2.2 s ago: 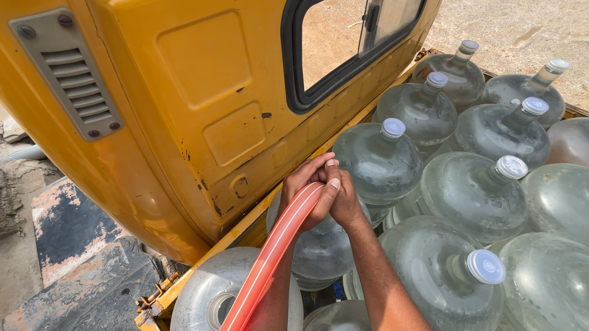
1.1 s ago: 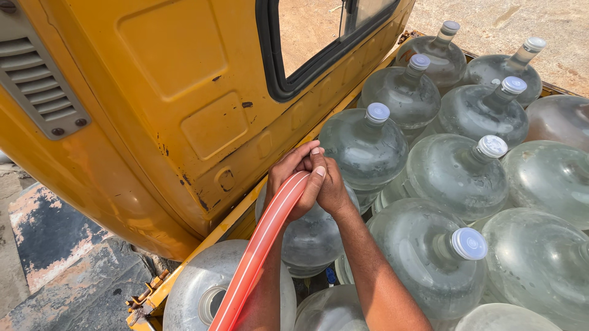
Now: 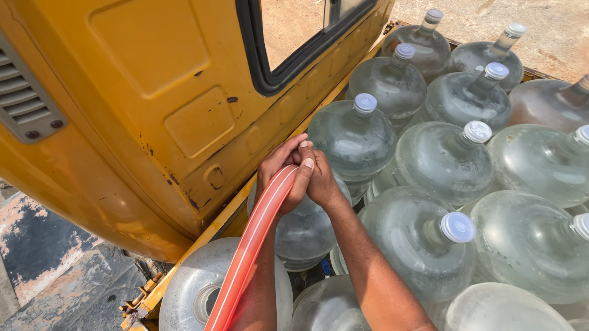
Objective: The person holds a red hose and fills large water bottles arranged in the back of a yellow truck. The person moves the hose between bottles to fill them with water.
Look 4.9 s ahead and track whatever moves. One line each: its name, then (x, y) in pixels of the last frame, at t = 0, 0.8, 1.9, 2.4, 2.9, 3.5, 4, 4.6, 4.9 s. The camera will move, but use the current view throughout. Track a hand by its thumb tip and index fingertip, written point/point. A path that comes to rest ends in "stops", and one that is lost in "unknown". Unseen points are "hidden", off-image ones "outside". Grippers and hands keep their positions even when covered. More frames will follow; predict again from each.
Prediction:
red hose with white stripes: (248, 245) (264, 203) outside outside outside outside outside outside outside
left hand: (307, 163)/(303, 137) (319, 170)/(311, 146) outside outside outside outside outside outside outside
right hand: (305, 142)/(291, 169) (295, 149)/(279, 171) outside outside outside outside outside outside outside

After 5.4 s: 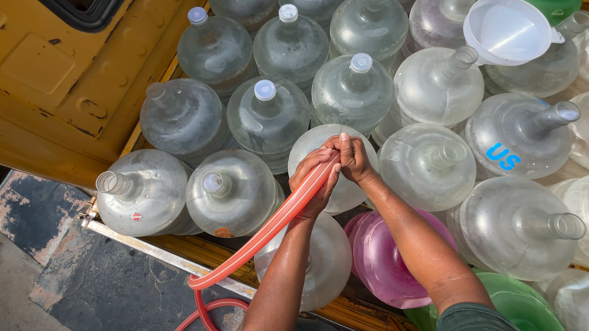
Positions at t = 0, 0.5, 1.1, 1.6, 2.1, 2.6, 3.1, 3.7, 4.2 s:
red hose with white stripes: (265, 234) (276, 216) (284, 211) (271, 227) (273, 224) (270, 230) (259, 241) (263, 239) (273, 235)

